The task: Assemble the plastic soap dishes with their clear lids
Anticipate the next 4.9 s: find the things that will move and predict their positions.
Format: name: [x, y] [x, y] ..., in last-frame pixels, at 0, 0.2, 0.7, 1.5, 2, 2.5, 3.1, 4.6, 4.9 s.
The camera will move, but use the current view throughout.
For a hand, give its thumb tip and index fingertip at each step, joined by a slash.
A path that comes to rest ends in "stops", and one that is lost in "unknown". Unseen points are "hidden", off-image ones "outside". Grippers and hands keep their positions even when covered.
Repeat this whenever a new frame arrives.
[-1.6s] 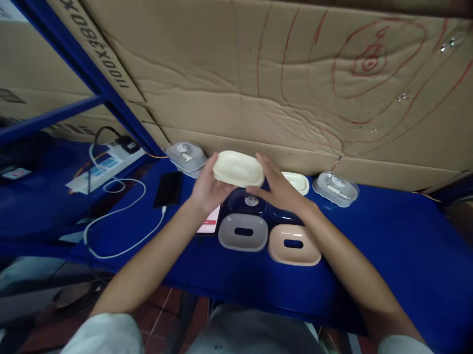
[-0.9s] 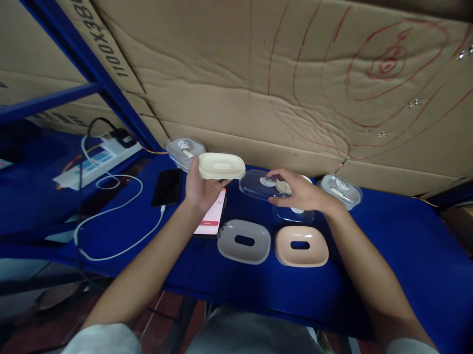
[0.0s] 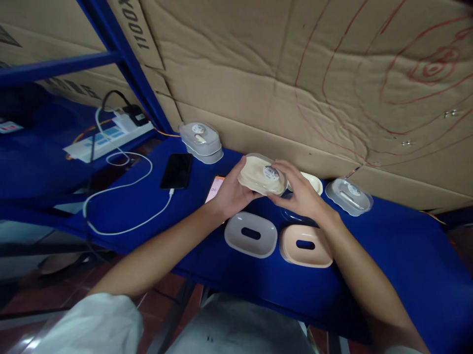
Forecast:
cream soap dish base: [261, 175] [261, 176] [260, 176] [263, 175] [265, 178] [245, 163] [238, 157] [234, 155] [266, 175]
gray slotted soap dish insert: [251, 235] [251, 235] [251, 235] [251, 235] [251, 235] [251, 235] [247, 234] [234, 153] [264, 174]
clear lid with sticker: [265, 174] [264, 175] [262, 176] [265, 174] [271, 178] [278, 177] [270, 192] [280, 178] [270, 170]
left hand: [246, 156]/[264, 162] [248, 158]/[263, 161] [247, 157]/[263, 161] [242, 156]/[266, 160] [252, 159]/[271, 159] [224, 151]/[241, 148] [212, 146]/[229, 142] [210, 143]/[223, 139] [244, 155]/[262, 159]
right hand: [269, 196]/[269, 166] [271, 196]/[270, 166] [271, 198]/[269, 167] [275, 198]/[270, 167] [266, 200]/[274, 155] [268, 189]/[282, 160] [251, 260]/[240, 212] [277, 192]/[279, 163] [276, 191]/[279, 155]

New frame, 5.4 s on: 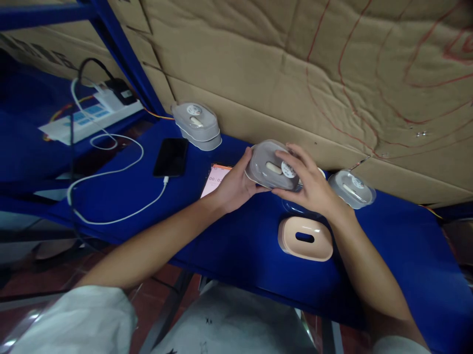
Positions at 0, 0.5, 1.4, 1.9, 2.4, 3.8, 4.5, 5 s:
cream soap dish base: [273, 169] [257, 177] hidden hidden hidden hidden hidden hidden
gray slotted soap dish insert: [271, 167] [256, 176] [251, 205] [270, 163] stops
clear lid with sticker: [276, 164] [269, 175] [272, 207] [292, 202] stops
cream soap dish base: [319, 175] [319, 175] [313, 176] [306, 186] [277, 169] [299, 189] [306, 199] [302, 199]
peach slotted soap dish insert: [305, 239] [305, 239] [305, 239] [305, 239] [299, 243] [285, 187] [292, 196] [295, 196]
clear lid with sticker: [301, 206] [301, 206] [301, 206] [301, 206] [301, 206] [314, 186] [310, 197] [309, 196]
left hand: [251, 145]/[273, 150] [259, 166]/[246, 153] [272, 230]/[283, 218] [302, 179]/[307, 180] [264, 155]/[276, 151] [282, 170]/[302, 173] [298, 190]/[313, 185] [298, 186]/[311, 190]
right hand: [275, 192]/[274, 154] [307, 202]/[303, 169] [322, 190]/[312, 185] [314, 208]/[305, 202] [315, 262]/[295, 228] [311, 217]/[328, 171] [297, 224]/[313, 189] [293, 224]/[313, 183]

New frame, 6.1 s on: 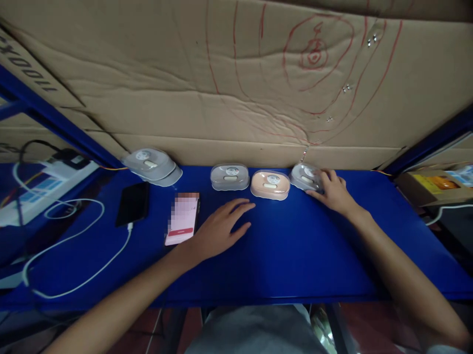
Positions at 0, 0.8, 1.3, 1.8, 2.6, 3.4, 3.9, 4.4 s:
cream soap dish base: [307, 180] [260, 243] [257, 234] [258, 234] [240, 218] [249, 221] stops
gray slotted soap dish insert: [307, 179] [260, 243] [257, 235] [258, 235] [278, 207] [248, 220] stops
clear lid with sticker: [308, 174] [302, 217] [304, 187] [304, 187] [304, 187] [304, 187] [297, 204] [266, 225]
left hand: [249, 220]/[256, 203] [254, 269]/[261, 225] [252, 260]/[258, 219] [253, 258]/[256, 213] [241, 230]/[236, 195] [245, 223]/[252, 211] [242, 223]/[246, 209] [244, 226]/[253, 207]
right hand: [308, 187]/[312, 170] [309, 229]/[308, 211] [282, 245]/[272, 216] [269, 256]/[262, 232] [286, 222]/[280, 204] [279, 232]/[268, 209] [290, 216]/[292, 195] [265, 261]/[262, 221]

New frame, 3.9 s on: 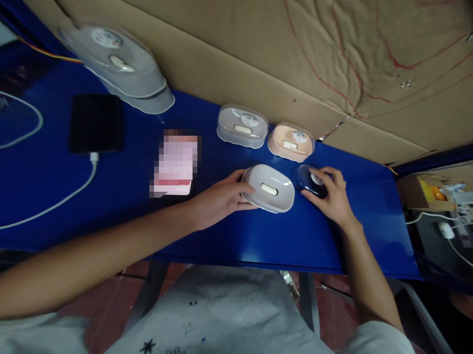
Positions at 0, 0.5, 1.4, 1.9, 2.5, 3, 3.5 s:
cream soap dish base: [269, 190] [277, 194] [282, 199] [280, 197] [278, 196] [279, 199] [281, 201]
gray slotted soap dish insert: [268, 189] [274, 194] [279, 198] [283, 201] [276, 197] stops
clear lid with sticker: [312, 182] [284, 198] [295, 207] [297, 210] [288, 201] stops
left hand: [258, 190]/[261, 174] [267, 195]/[272, 174] [272, 209]/[290, 186] [271, 212]/[287, 189] [266, 197]/[275, 180] [267, 198]/[276, 182] [264, 193]/[277, 182]
right hand: [302, 193]/[309, 171] [271, 233]/[286, 194] [282, 228]/[298, 208] [282, 231]/[291, 216] [280, 227]/[293, 199] [284, 230]/[294, 194] [276, 227]/[290, 183]

